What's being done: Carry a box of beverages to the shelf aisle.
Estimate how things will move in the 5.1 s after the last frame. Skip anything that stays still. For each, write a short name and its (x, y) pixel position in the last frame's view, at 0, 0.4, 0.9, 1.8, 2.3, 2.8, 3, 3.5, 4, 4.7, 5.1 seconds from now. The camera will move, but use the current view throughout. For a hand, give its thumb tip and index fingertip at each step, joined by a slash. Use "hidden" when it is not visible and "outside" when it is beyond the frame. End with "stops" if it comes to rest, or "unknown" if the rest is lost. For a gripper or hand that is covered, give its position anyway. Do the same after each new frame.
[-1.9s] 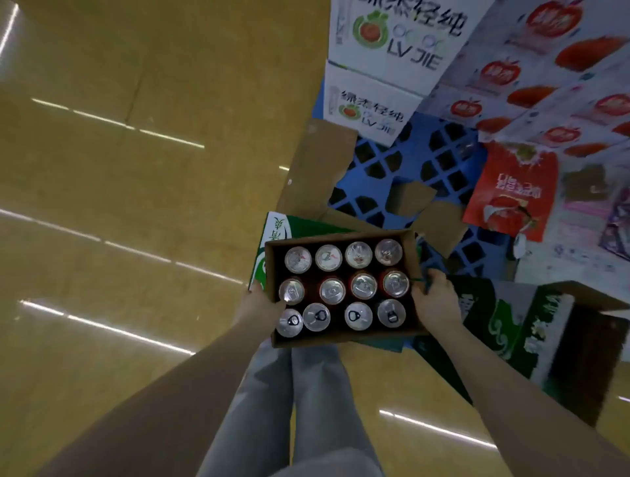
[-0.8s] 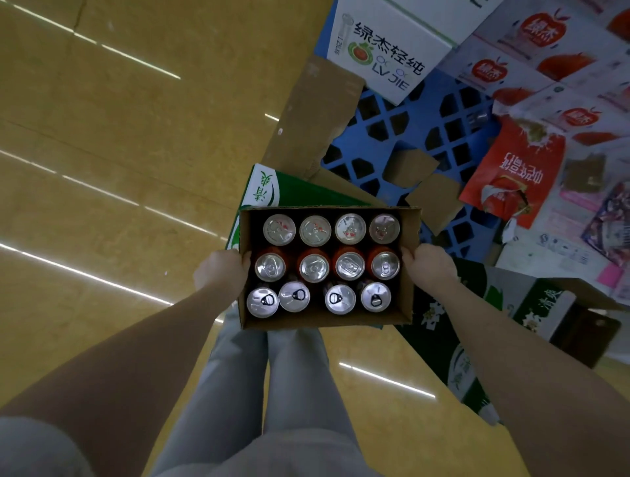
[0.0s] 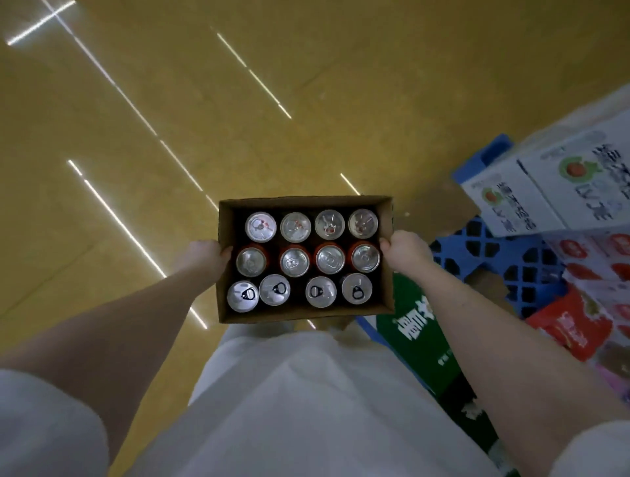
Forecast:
cardboard box of canned drinks: (305, 260) (132, 161) outside outside outside outside outside outside outside outside outside
black and yellow coconut drink can: (356, 288) (190, 173) outside outside outside outside outside outside outside outside outside
black and yellow coconut drink can: (320, 292) (153, 187) outside outside outside outside outside outside outside outside outside
black and yellow coconut drink can: (275, 290) (100, 197) outside outside outside outside outside outside outside outside outside
black and yellow coconut drink can: (243, 296) (61, 210) outside outside outside outside outside outside outside outside outside
left hand: (228, 242)/(213, 258) (40, 168)/(35, 190) outside outside outside outside outside outside outside outside outside
right hand: (383, 236)/(392, 250) (207, 113)/(226, 126) outside outside outside outside outside outside outside outside outside

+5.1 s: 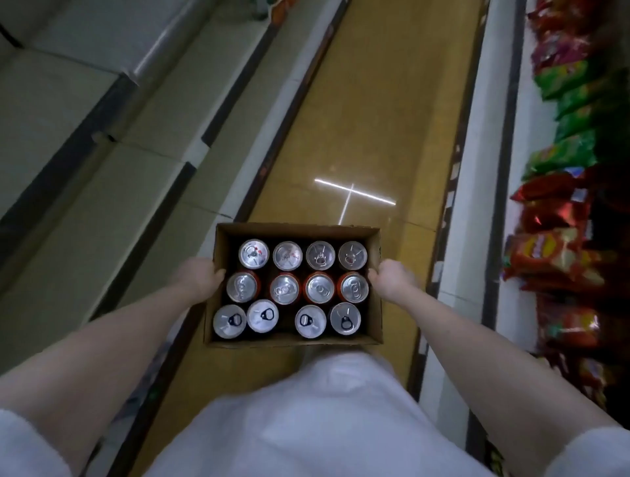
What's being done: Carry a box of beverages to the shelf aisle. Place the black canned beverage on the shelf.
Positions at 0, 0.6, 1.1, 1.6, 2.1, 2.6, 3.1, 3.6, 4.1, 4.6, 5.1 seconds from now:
cardboard box of canned drinks: (295, 285) (307, 152) (323, 176) (332, 202) (325, 208) stops
black and yellow coconut drink can: (345, 319) (337, 169) (344, 189) (345, 215) (339, 221) (338, 222) (338, 222) (338, 222) (338, 222) (338, 223) (339, 212)
black and yellow coconut drink can: (310, 322) (310, 169) (325, 187) (332, 214) (327, 219) stops
black and yellow coconut drink can: (263, 316) (275, 159) (301, 178) (314, 206) (309, 213) stops
black and yellow coconut drink can: (229, 322) (250, 156) (284, 173) (302, 202) (298, 210) stops
left hand: (222, 268)/(208, 283) (254, 123)/(241, 129) (286, 155)/(278, 157) (303, 186)/(295, 189) (300, 194)/(291, 198) (313, 188)/(312, 184) (314, 191)/(313, 186) (318, 209)/(316, 203) (332, 212)/(335, 208) (332, 218)/(336, 215) (337, 218)/(340, 204)
right hand: (371, 268)/(378, 279) (372, 151)/(375, 163) (369, 180)/(370, 187) (366, 210)/(368, 214) (356, 213)/(358, 219) (356, 203)/(358, 203) (340, 211)/(342, 210) (342, 225)/(342, 221) (334, 220)/(343, 216) (331, 226)/(340, 219) (333, 211)/(340, 206)

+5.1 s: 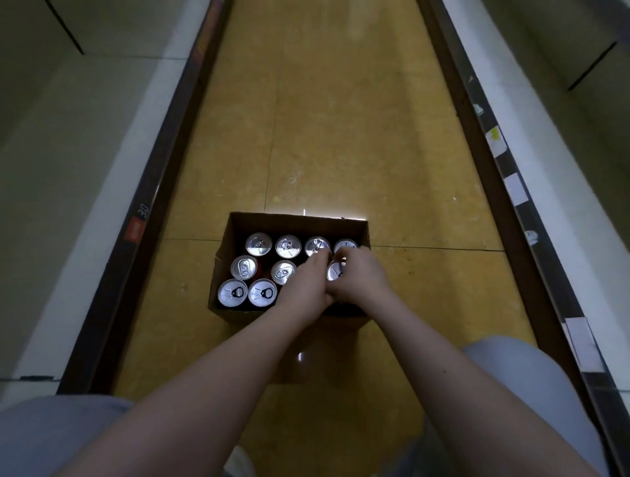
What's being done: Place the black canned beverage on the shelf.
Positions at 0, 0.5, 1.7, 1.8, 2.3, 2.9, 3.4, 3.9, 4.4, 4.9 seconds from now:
black and yellow coconut drink can: (339, 277) (327, 222) hidden hidden hidden hidden hidden hidden hidden hidden
left hand: (336, 291)/(332, 255) (337, 213)/(309, 189) unknown
right hand: (322, 279)/(332, 258) (322, 186)/(328, 167) unknown

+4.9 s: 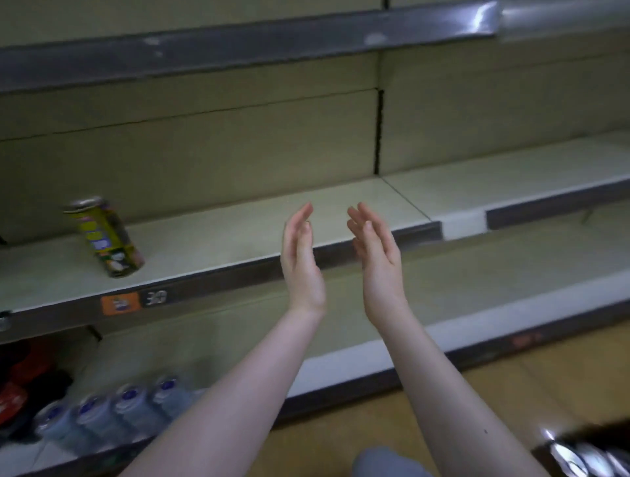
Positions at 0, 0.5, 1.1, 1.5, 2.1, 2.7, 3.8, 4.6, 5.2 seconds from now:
black and yellow coconut drink can: hidden hidden outside outside outside outside (274, 257) (144, 231) (138, 227)
left hand: (307, 225)/(314, 207) outside outside outside outside outside (261, 217)/(274, 215) (112, 229)/(86, 208) (121, 246)/(87, 238)
right hand: (364, 223)/(355, 205) outside outside outside outside outside (285, 238)/(268, 230) (138, 231)/(148, 205) (133, 233)/(144, 207)

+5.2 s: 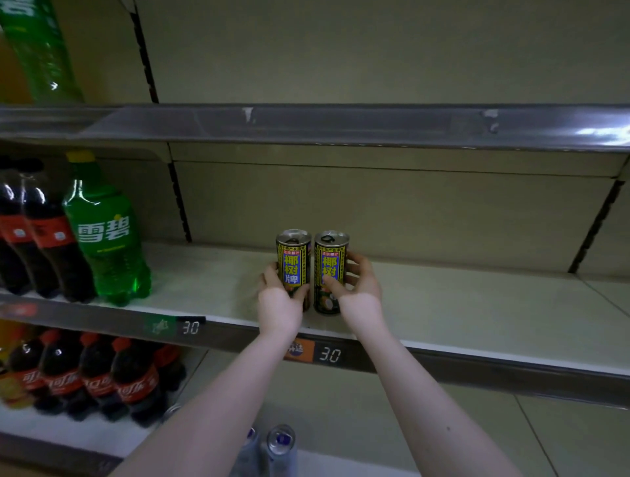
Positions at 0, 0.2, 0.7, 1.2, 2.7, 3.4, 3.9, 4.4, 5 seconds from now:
black and yellow coconut drink can: hidden hidden hidden hidden outside outside outside outside (459, 316)
left hand: (306, 285)/(279, 267) (303, 284)/(279, 265) (312, 285)/(281, 267) (582, 372)/(538, 342) outside outside unknown
right hand: (327, 278)/(341, 254) (322, 277)/(339, 254) (340, 277)/(368, 250) (604, 390)/outside outside outside unknown

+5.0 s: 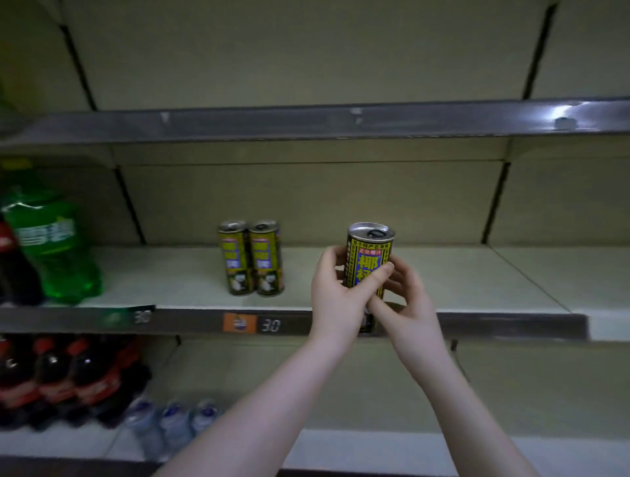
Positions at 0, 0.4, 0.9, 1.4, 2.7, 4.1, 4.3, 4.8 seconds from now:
black and yellow coconut drink can: (365, 275) (312, 251) (303, 258) (299, 259) hidden hidden hidden hidden
left hand: (394, 266)/(366, 254) (320, 249)/(300, 227) (282, 265)/(282, 247) (286, 273)/(288, 253) outside outside outside outside
right hand: (363, 289)/(380, 256) (311, 258)/(323, 233) (302, 269)/(313, 245) (298, 269)/(311, 247) outside outside outside outside

